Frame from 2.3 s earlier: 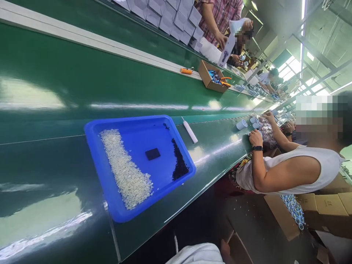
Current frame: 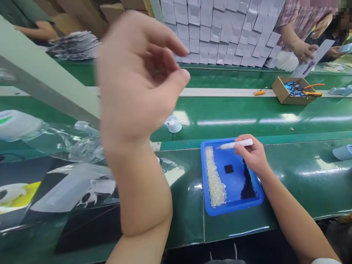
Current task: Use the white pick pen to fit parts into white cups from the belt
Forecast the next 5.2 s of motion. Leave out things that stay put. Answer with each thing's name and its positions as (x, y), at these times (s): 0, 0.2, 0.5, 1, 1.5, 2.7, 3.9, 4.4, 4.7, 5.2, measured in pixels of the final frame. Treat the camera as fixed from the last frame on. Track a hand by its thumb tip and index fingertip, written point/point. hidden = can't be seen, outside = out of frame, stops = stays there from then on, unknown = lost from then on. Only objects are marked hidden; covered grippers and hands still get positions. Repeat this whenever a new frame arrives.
white pick pen: (237, 144) (234, 148) (229, 151) (230, 149) (244, 136) (244, 134) (239, 137) (241, 135) (242, 134) (244, 132)
white plastic cup with wire: (173, 124) (173, 124) (173, 124) (181, 129) (192, 71) (227, 102) (242, 120) (236, 121) (239, 121) (247, 116)
right hand: (233, 145)/(235, 144) (229, 147)/(230, 149) (223, 151)/(225, 154) (223, 151)/(229, 154) (239, 135)/(239, 136) (249, 139)/(246, 134) (236, 144)/(230, 142) unknown

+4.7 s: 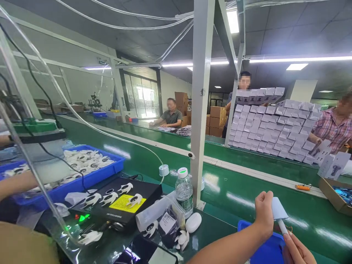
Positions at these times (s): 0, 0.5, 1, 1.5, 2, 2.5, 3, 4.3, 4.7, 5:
white pick pen: (286, 230) (288, 228) (288, 223) (306, 229) (300, 229) (301, 229) (310, 237) (270, 240) (289, 239) (292, 236)
white plastic cup with wire: (278, 209) (284, 207) (263, 192) (267, 212) (283, 220) stops
white plastic cup with wire: (202, 183) (202, 183) (202, 183) (202, 183) (202, 183) hidden hidden (244, 174) (249, 174) (248, 174)
left hand: (272, 188)/(266, 202) (290, 197)/(278, 201) (270, 188)/(256, 185) (271, 223)/(270, 208) outside/(292, 246) (256, 202)/(251, 195) (233, 204)/(229, 191) (245, 170)/(241, 166) (249, 168)/(248, 170) (248, 168)/(246, 169)

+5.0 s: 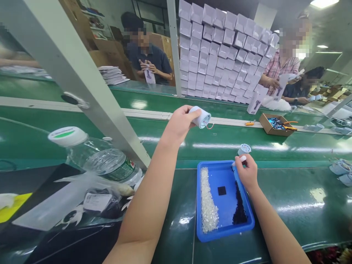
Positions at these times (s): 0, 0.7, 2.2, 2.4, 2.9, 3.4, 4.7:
white pick pen: (239, 161) (235, 166) (241, 157) (235, 160) (232, 160) stops
white plastic cup with wire: (200, 117) (199, 116) (235, 139) (233, 138) (230, 144) (233, 146) (218, 145)
left hand: (201, 111)/(198, 113) (199, 108)/(196, 110) (229, 134)/(228, 137) (230, 133)/(225, 138) (228, 129)/(220, 142) (234, 128)/(226, 144) (217, 152)/(221, 144)
right hand: (237, 157)/(238, 164) (232, 161)/(236, 169) (242, 158)/(237, 153) (232, 163)/(229, 157) (231, 164)/(225, 164) (233, 163)/(232, 170) (232, 162)/(236, 161)

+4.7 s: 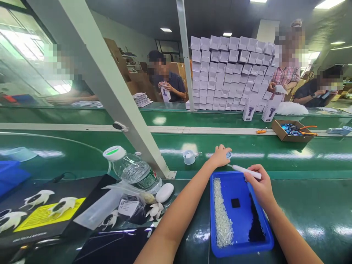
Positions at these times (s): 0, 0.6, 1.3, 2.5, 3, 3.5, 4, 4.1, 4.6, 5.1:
white pick pen: (245, 172) (235, 177) (251, 169) (237, 188) (255, 166) (258, 168) (246, 174) (245, 174) (247, 186) (258, 165)
white plastic cup with wire: (228, 155) (261, 157) stops
white plastic cup with wire: (189, 157) (195, 159) (212, 135) (219, 134) (236, 148) (233, 146) (229, 142) (229, 142) (228, 142) (236, 148)
left hand: (229, 161)/(232, 153) (204, 157)/(202, 150) (214, 129)/(204, 129) (214, 126)/(213, 127) (236, 140)/(233, 144) (234, 139)/(229, 142) (229, 134)/(225, 138) (229, 134)/(225, 138) (229, 134)/(225, 137) (235, 139)/(232, 143)
right hand: (244, 171)/(248, 171) (234, 175)/(234, 176) (249, 165)/(250, 169) (229, 191)/(238, 196) (258, 167)/(256, 164) (255, 165)/(255, 167) (241, 169)/(245, 177) (240, 171)/(245, 178) (238, 182)/(243, 190) (258, 166)/(257, 164)

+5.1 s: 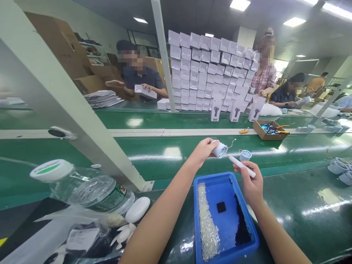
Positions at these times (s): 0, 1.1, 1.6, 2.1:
white pick pen: (241, 166) (224, 171) (222, 171) (229, 167)
right hand: (242, 167)/(241, 164) (222, 174)/(219, 175) (221, 172)/(219, 183) (229, 166)/(225, 177)

